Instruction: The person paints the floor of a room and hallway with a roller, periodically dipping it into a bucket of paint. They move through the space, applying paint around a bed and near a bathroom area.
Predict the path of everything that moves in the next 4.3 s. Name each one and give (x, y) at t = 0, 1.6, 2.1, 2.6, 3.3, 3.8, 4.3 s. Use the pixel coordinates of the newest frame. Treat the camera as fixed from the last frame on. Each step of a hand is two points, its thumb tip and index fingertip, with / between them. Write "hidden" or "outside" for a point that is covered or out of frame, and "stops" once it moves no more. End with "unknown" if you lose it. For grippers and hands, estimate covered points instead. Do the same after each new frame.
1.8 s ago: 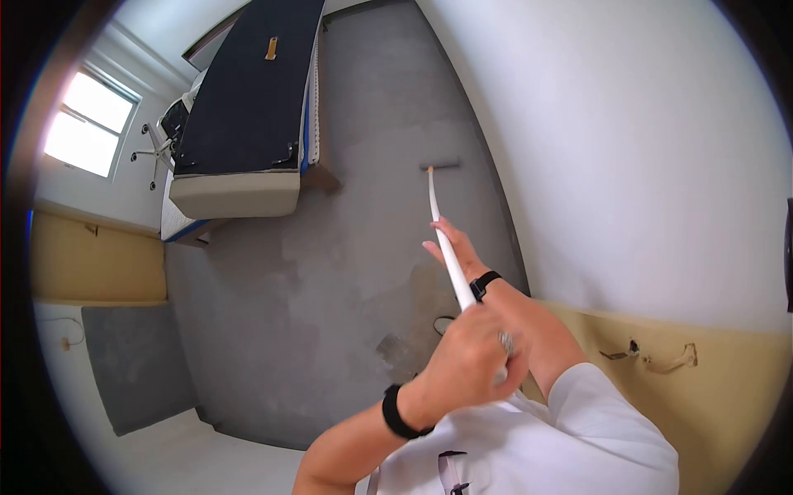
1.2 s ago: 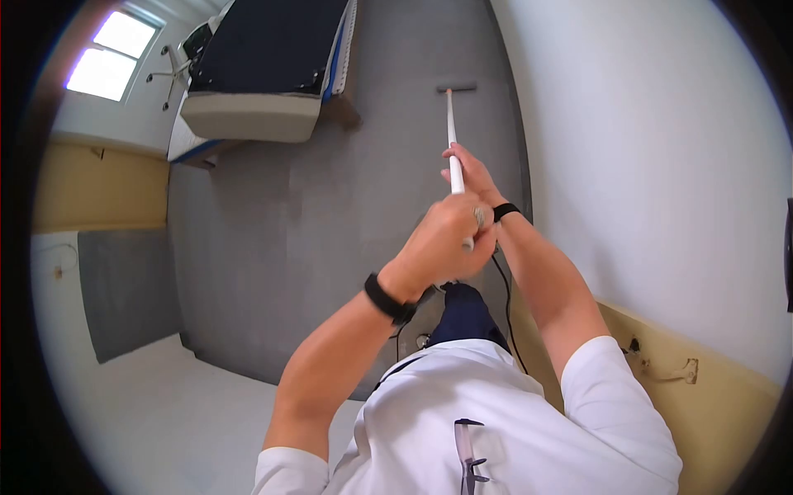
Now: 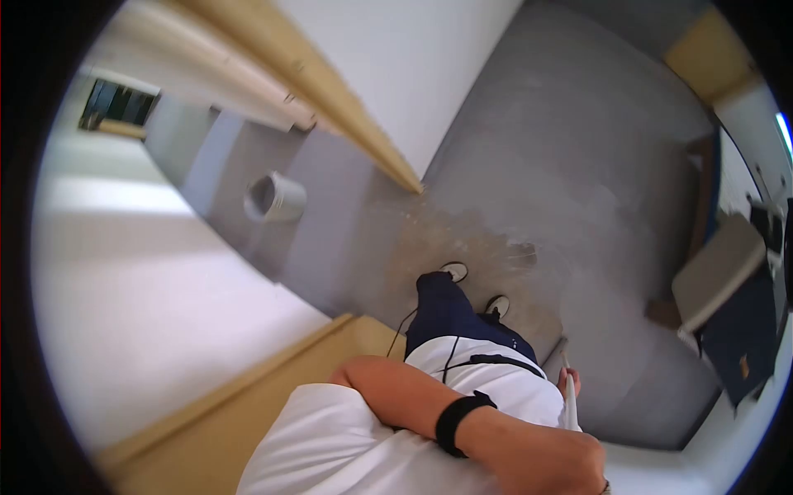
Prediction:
paint roller with long white pole: (569, 377) hidden (365, 147) (325, 144) (528, 199) (343, 149) (326, 145)

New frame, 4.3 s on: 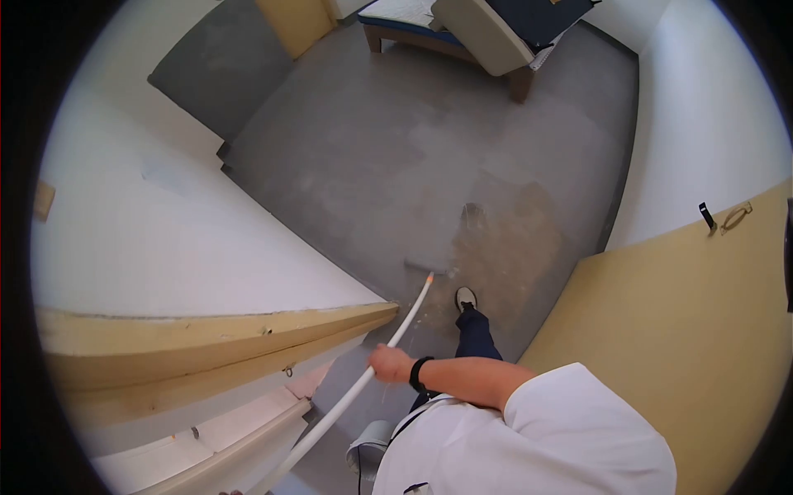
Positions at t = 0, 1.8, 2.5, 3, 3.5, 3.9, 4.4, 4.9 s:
paint roller with long white pole: (369, 374) hidden (488, 204) (429, 329) (349, 430) (418, 348) (503, 211) (421, 343)

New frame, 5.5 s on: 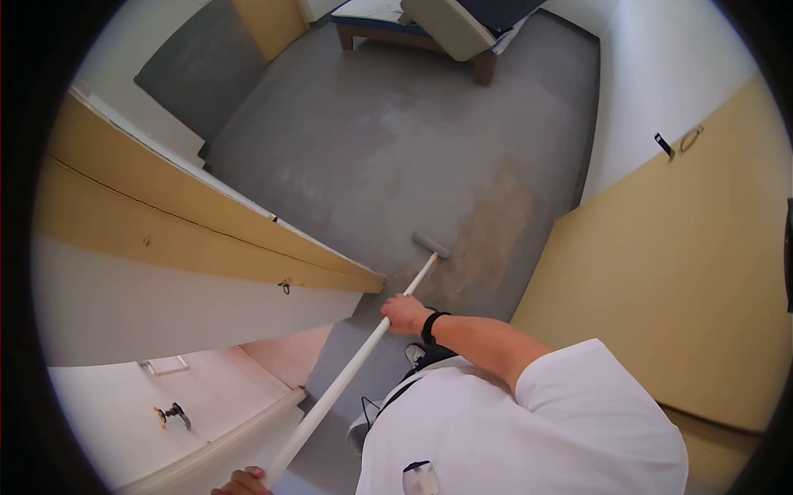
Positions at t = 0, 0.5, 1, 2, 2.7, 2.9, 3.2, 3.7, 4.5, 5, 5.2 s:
paint roller with long white pole: (383, 327) (424, 287) (520, 184) (369, 343) outside outside outside outside hidden hidden hidden
left hand: outside (243, 467)/(269, 465) (522, 205)/(521, 212) outside unknown
right hand: (394, 323)/(393, 319) (424, 305)/(425, 301) (493, 190)/(503, 190) (417, 297)/(424, 292) outside unknown

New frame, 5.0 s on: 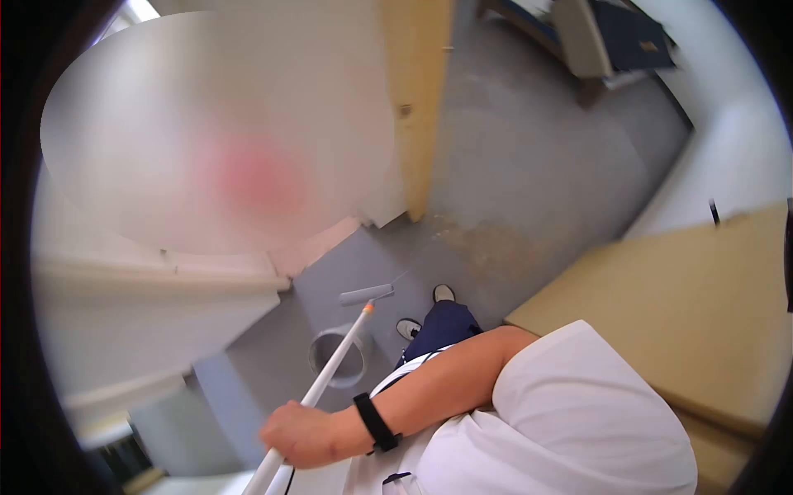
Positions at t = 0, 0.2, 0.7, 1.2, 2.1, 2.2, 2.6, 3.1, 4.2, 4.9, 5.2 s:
paint roller with long white pole: hidden hidden (556, 233) (535, 282) (544, 236) (556, 217) (619, 155) (623, 162) (620, 209) (604, 193) (567, 243)

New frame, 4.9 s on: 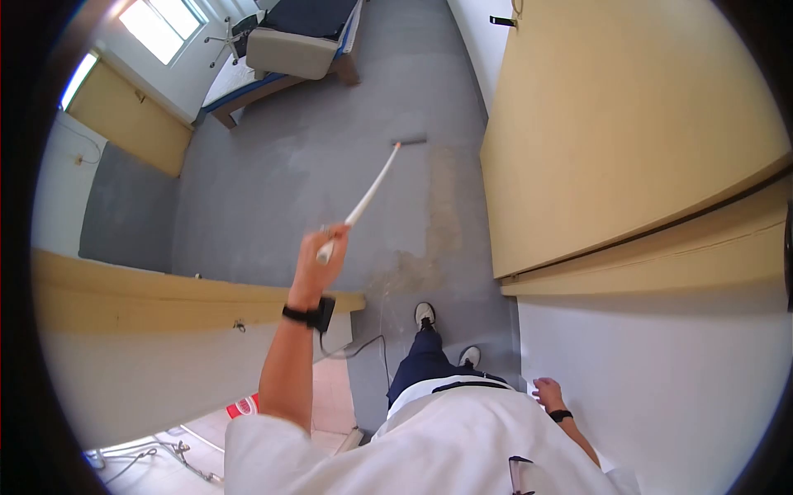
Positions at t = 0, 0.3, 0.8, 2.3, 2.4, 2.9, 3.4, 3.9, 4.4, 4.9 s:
paint roller with long white pole: (368, 196) (361, 319) (366, 351) (340, 387) (337, 399) (348, 263) (335, 130) (325, 237) (332, 408) (321, 302)
left hand: (342, 236)/(346, 231) (317, 423)/(321, 419) (359, 473)/(360, 471) outside outside (342, 361)/(344, 355) (318, 146)/(321, 144) (307, 310)/(311, 299) outside (330, 400)/(331, 391)
right hand: (533, 382)/(534, 379) (528, 364)/(530, 360) (500, 354)/(505, 352) (506, 341)/(509, 338) (502, 343)/(506, 340) (516, 344)/(517, 343) (528, 373)/(526, 372) (527, 352)/(527, 350) (448, 353)/(451, 344) (500, 336)/(504, 334)

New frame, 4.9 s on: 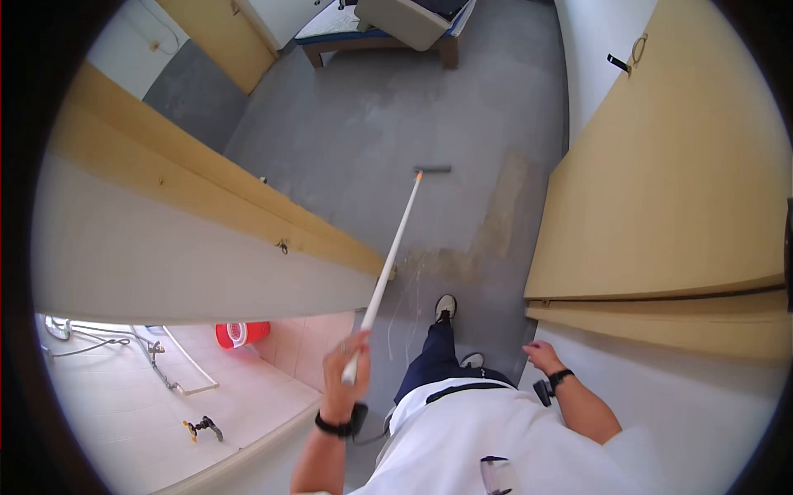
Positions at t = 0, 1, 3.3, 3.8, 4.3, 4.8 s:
paint roller with long white pole: (394, 250) (393, 216) (381, 357) (396, 244) (534, 146) (547, 219)
left hand: (363, 351)/(367, 343) (354, 319)/(359, 304) outside (241, 335)/(241, 326) (512, 161)/(509, 160) (501, 272)/(500, 270)
right hand: (523, 350)/(526, 349) (522, 339)/(523, 339) (397, 384)/(388, 367) (467, 333)/(472, 331) (529, 374)/(530, 378) (508, 319)/(517, 311)

